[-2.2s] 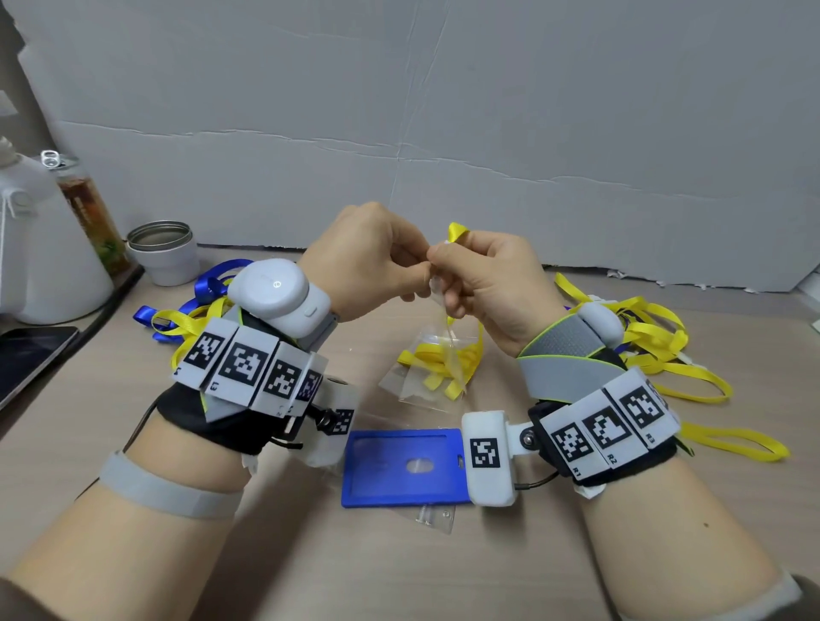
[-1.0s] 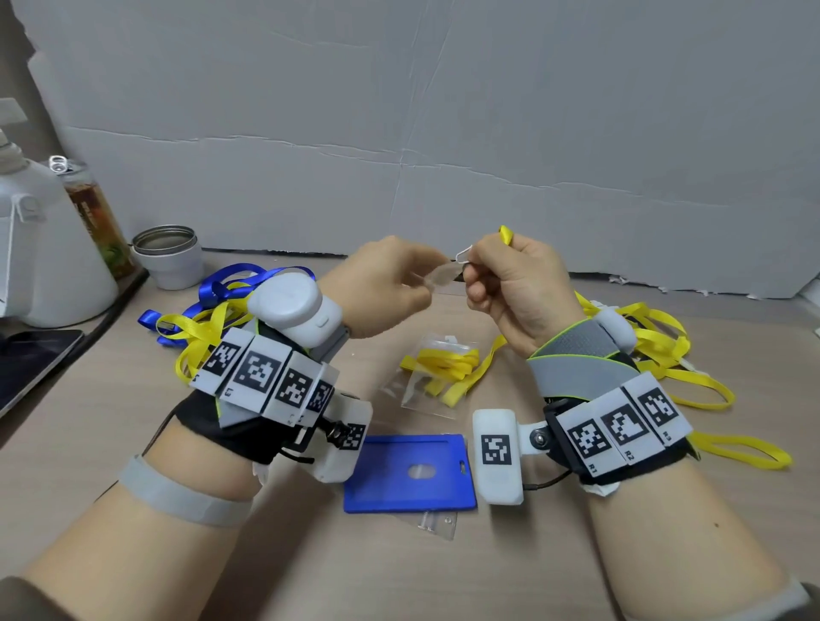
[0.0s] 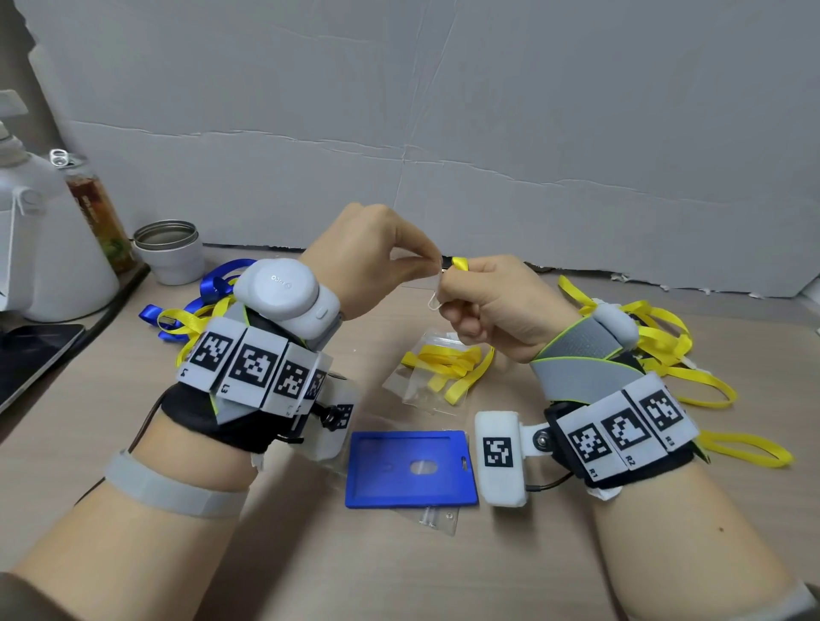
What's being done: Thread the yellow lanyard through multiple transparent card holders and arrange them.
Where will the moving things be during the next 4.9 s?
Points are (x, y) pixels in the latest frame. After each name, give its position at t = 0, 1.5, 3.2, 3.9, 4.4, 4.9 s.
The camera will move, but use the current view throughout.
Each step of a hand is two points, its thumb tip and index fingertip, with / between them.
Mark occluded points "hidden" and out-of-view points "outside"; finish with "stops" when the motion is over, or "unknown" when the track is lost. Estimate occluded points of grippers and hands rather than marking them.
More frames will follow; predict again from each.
yellow lanyard: (461, 266) (495, 269) (352, 188) (248, 307) (269, 318) hidden
transparent card holder: (434, 279) (402, 353) (417, 461) stops
yellow lanyard: (445, 356) (445, 356) (445, 356) (441, 338) (438, 325) (437, 291)
transparent card holder: (437, 375) (437, 375) (437, 375) (435, 355) (434, 340) (426, 291)
left hand: (434, 261)/(440, 263) (413, 322)/(417, 324) (319, 194)/(346, 162) (263, 260)/(254, 271) (322, 234)/(309, 252) (437, 292)/(437, 260)
right hand: (438, 296)/(449, 305) (486, 302)/(467, 292) (430, 309)/(437, 316) unknown

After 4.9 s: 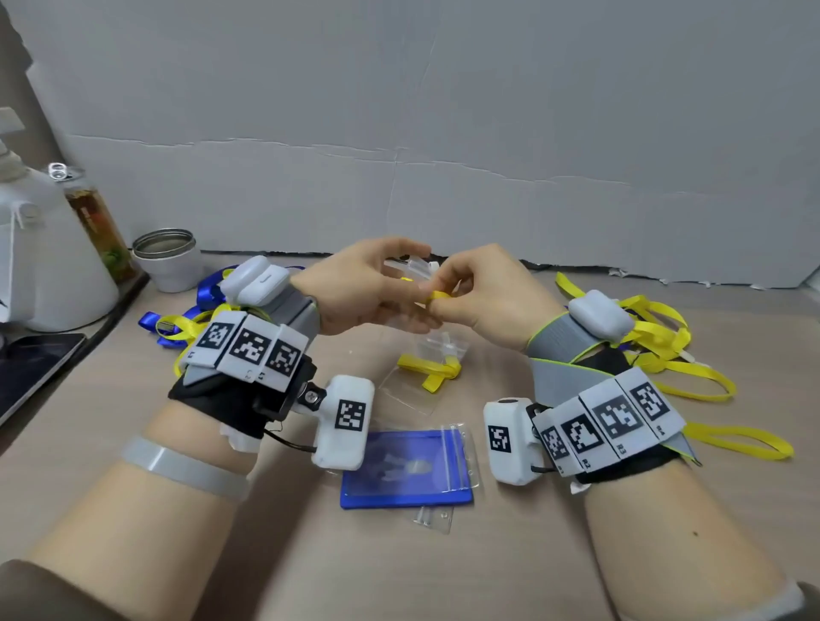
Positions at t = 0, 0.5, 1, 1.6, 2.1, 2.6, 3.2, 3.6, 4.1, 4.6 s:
yellow lanyard: (428, 292) (419, 284) (416, 279) (421, 256) (464, 309) (431, 324) (459, 271) (461, 269) (448, 327) (431, 313)
transparent card holder: (416, 292) (409, 285) (414, 275) (399, 249) (401, 303) (389, 280) (397, 304) (372, 299) (388, 296) (397, 306)
left hand: (428, 293)/(429, 261) (403, 277)/(414, 241) (424, 308)/(425, 227) (394, 254)/(389, 203) (407, 325)/(400, 258) (397, 260)/(419, 236) (387, 313)/(406, 284) (397, 269)/(397, 271) (399, 256)/(394, 250) (419, 277)/(420, 270)
right hand: (432, 309)/(432, 304) (446, 296)/(436, 284) (446, 288)/(439, 282) (452, 263)/(455, 252) (499, 241)/(497, 226) (416, 310)/(413, 290) (472, 249)/(464, 245) (490, 275)/(475, 275) (462, 276)/(456, 295) (434, 261)/(434, 271)

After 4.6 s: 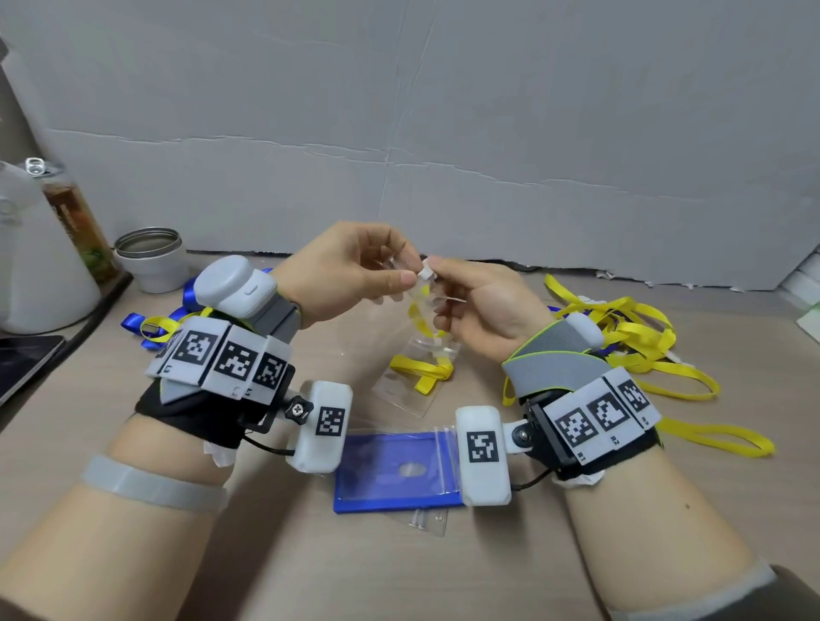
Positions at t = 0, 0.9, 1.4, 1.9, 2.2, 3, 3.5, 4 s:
yellow lanyard: (425, 314) (436, 279) (437, 291) (443, 304) (451, 305) (460, 311) (453, 311) (440, 317)
transparent card holder: (391, 307) (410, 304) (413, 327) (410, 337) (427, 318) (406, 260) (419, 276) (426, 272)
left hand: (413, 278)/(414, 271) (414, 258)/(408, 277) (417, 286)/(416, 296) (417, 269)/(422, 280) (422, 261)/(430, 272) (404, 253)/(422, 247) (429, 260)/(431, 262) (439, 248)/(451, 242)
right hand: (427, 262)/(428, 272) (436, 274)/(434, 277) (414, 276)/(415, 285) (428, 271)/(429, 279) (436, 273)/(440, 275) (446, 281)/(455, 284) (430, 302)/(432, 304) (421, 302)/(436, 307)

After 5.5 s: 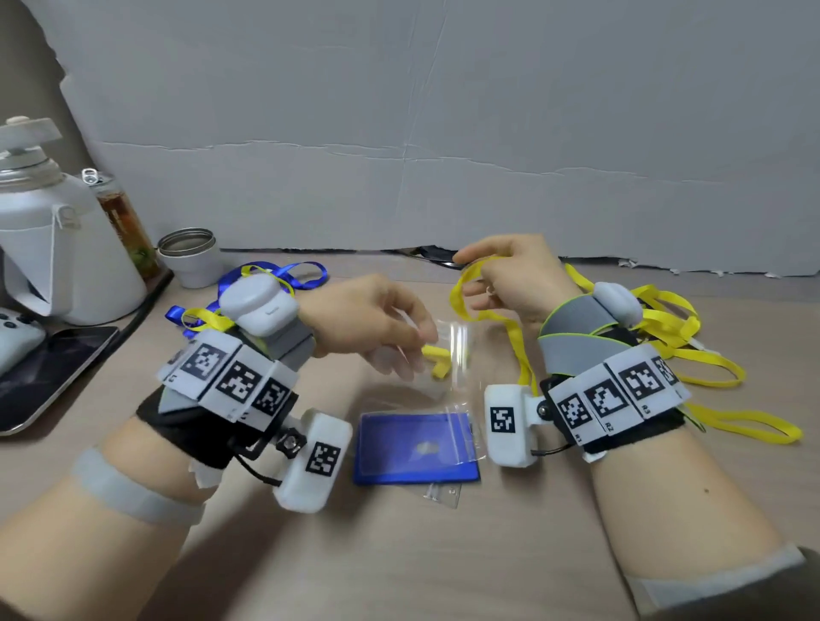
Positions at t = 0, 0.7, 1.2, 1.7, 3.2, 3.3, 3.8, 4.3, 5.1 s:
yellow lanyard: (487, 310) (453, 286) (406, 230) (272, 221) hidden hidden hidden hidden hidden
transparent card holder: (423, 352) (416, 442) stops
yellow lanyard: (438, 359) (438, 359) (438, 359) (432, 357) (410, 283) (410, 282) (408, 272) (434, 275) (424, 304)
transparent card holder: (430, 363) (430, 363) (430, 363) (428, 364) (416, 274) (416, 273) (412, 254) (429, 312) (395, 267)
left hand: (422, 342)/(431, 344) (475, 294)/(467, 295) (358, 225)/(383, 193) (276, 219)/(281, 207) (405, 298)/(416, 282) (406, 292)/(417, 288) (410, 268)/(410, 276) (411, 329)/(433, 317) (422, 271)/(430, 254)
right hand: (492, 278)/(457, 263) (490, 225)/(488, 223) (470, 269)/(466, 275) (440, 352)/(440, 339) (447, 295)/(436, 278) (440, 295)/(434, 278) (438, 285)/(441, 293) (484, 240)/(477, 245) (421, 310)/(422, 315)

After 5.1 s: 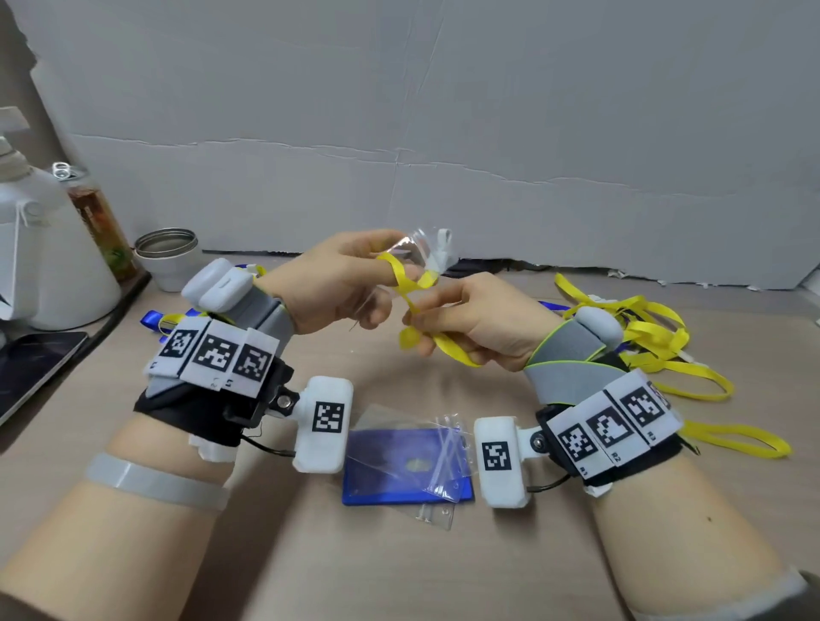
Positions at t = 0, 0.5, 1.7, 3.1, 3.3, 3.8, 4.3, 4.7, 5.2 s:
yellow lanyard: (420, 314) (459, 275) (452, 355) (446, 328) (417, 301) (449, 322) (444, 315) (431, 324) (440, 331)
transparent card holder: (391, 275) (392, 291) (386, 288) (402, 303) (387, 308) (413, 313) (426, 328) (431, 340) (433, 337)
left hand: (418, 279)/(426, 262) (393, 298)/(396, 300) (419, 289)/(382, 291) (418, 272)/(414, 276) (402, 248)/(401, 254) (423, 283)/(424, 260) (432, 276)/(424, 281) (432, 280)/(427, 285) (431, 265)/(432, 272)
right hand: (415, 319)/(416, 325) (489, 254)/(472, 237) (439, 287)/(432, 286) (452, 253)/(460, 240) (442, 258)/(443, 273) (438, 261)/(436, 266) (429, 256)/(431, 262) (427, 263)/(431, 278) (436, 277)/(442, 284)

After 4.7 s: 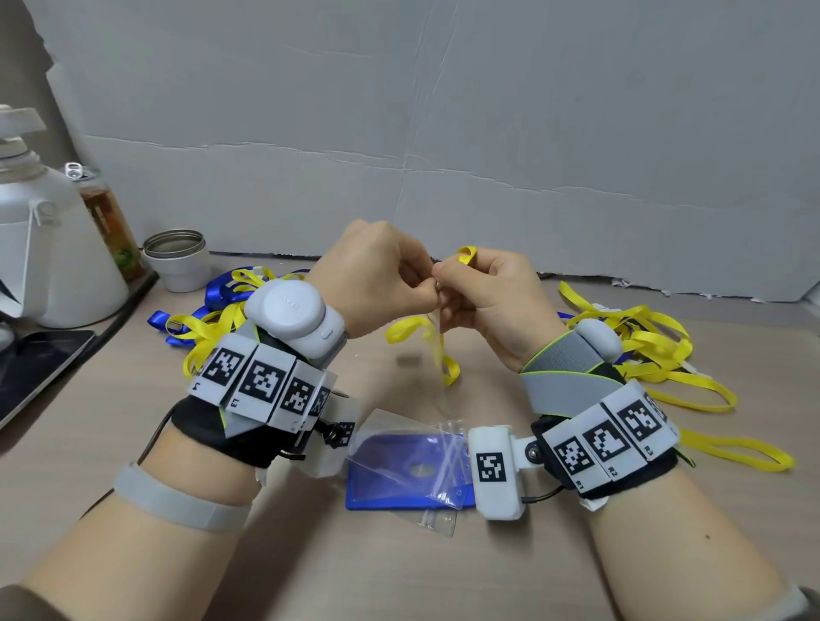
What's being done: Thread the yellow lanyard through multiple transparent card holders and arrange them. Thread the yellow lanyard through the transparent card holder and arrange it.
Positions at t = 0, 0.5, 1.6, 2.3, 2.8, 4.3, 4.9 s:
yellow lanyard: (438, 330) (446, 337) (453, 337) (433, 352) (427, 359) (452, 339) (412, 281)
transparent card holder: (438, 346) (440, 343) (430, 270) (437, 285) (431, 297) (417, 441) (412, 459)
left hand: (439, 286)/(434, 291) (439, 271)/(440, 278) (417, 255)/(432, 256) (446, 256)/(472, 257) (445, 264)/(470, 262) (469, 390)/(444, 348) (409, 292)/(443, 268)
right hand: (434, 269)/(438, 284) (443, 283)/(449, 290) (449, 297)/(462, 302) (429, 312)/(424, 310) (425, 320)/(425, 321) (490, 284)/(477, 287) (452, 281)/(446, 276)

